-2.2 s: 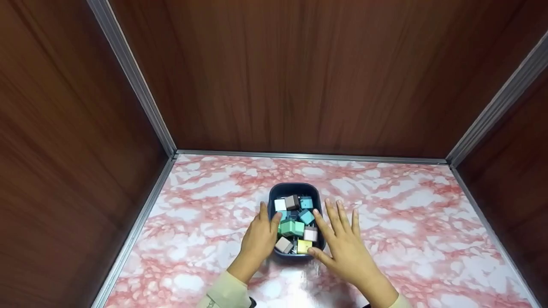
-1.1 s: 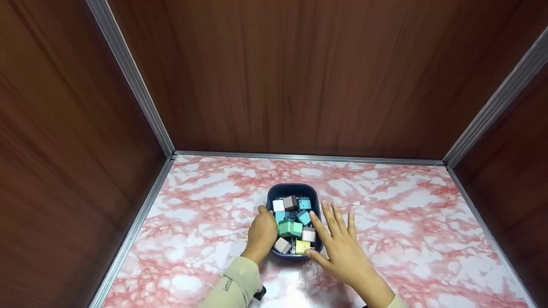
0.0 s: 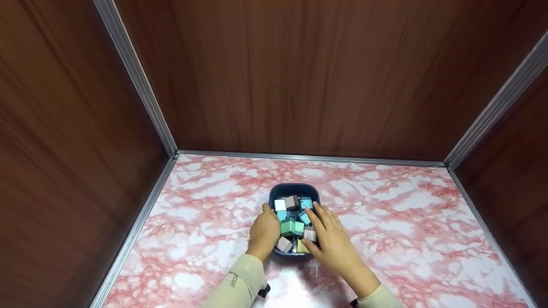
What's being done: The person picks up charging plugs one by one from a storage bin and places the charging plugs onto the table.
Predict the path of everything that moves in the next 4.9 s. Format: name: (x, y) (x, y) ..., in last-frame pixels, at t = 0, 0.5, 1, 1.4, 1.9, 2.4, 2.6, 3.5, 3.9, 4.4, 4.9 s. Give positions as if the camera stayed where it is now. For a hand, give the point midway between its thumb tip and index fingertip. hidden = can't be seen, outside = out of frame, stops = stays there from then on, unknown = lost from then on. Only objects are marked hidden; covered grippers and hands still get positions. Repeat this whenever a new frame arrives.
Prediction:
right hand: (308, 221) (305, 220) (302, 222) (299, 224) (293, 222) (292, 222) (292, 222) (292, 221) (293, 222) stops

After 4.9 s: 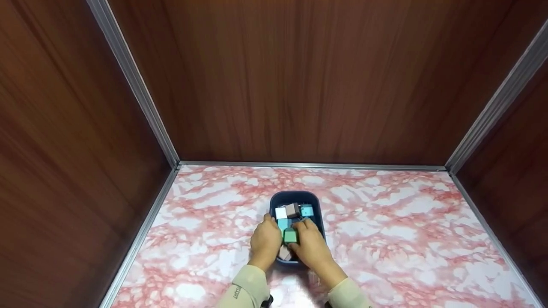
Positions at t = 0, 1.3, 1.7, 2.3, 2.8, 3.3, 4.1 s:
green charging plug: (290, 236) (298, 238) (304, 235) (318, 228) (328, 227) (337, 226) (343, 230)
right hand: (296, 231) (302, 234) (308, 231) (322, 223) (332, 224) (341, 223) (347, 225)

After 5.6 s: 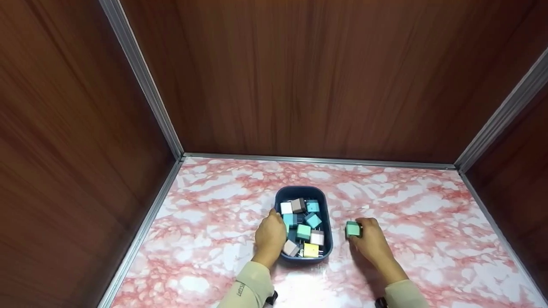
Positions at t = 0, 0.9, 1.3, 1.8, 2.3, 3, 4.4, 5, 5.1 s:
right hand: (358, 225) (360, 226) (360, 226) (360, 227) (358, 222) (349, 211) (314, 234) (313, 239) (313, 240)

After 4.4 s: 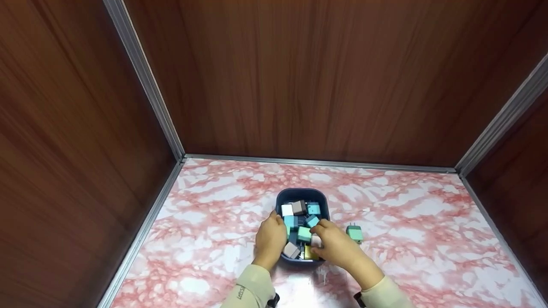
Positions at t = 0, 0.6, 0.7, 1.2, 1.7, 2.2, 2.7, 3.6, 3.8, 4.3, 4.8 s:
right hand: (315, 237) (314, 241) (314, 242) (313, 244) (311, 243) (313, 244) (313, 245) (312, 249) (312, 249) (310, 251) (305, 246)

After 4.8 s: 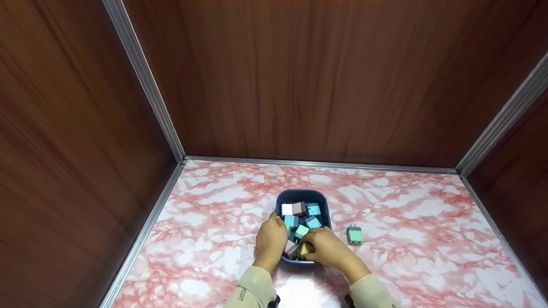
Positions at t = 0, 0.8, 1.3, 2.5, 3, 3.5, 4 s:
yellow charging plug: (305, 250) (304, 249) (304, 247) (309, 245) (312, 244) (316, 242) (326, 242)
right hand: (305, 247) (305, 246) (304, 243) (310, 239) (313, 238) (317, 238) (325, 237)

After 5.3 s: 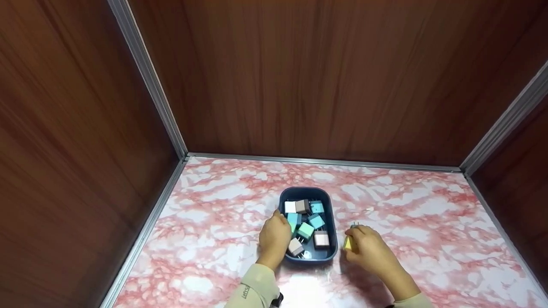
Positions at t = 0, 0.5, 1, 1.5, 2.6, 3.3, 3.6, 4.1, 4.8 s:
right hand: (350, 239) (352, 241) (352, 243) (352, 244) (351, 247) (351, 248) (351, 246) (350, 238) (339, 226)

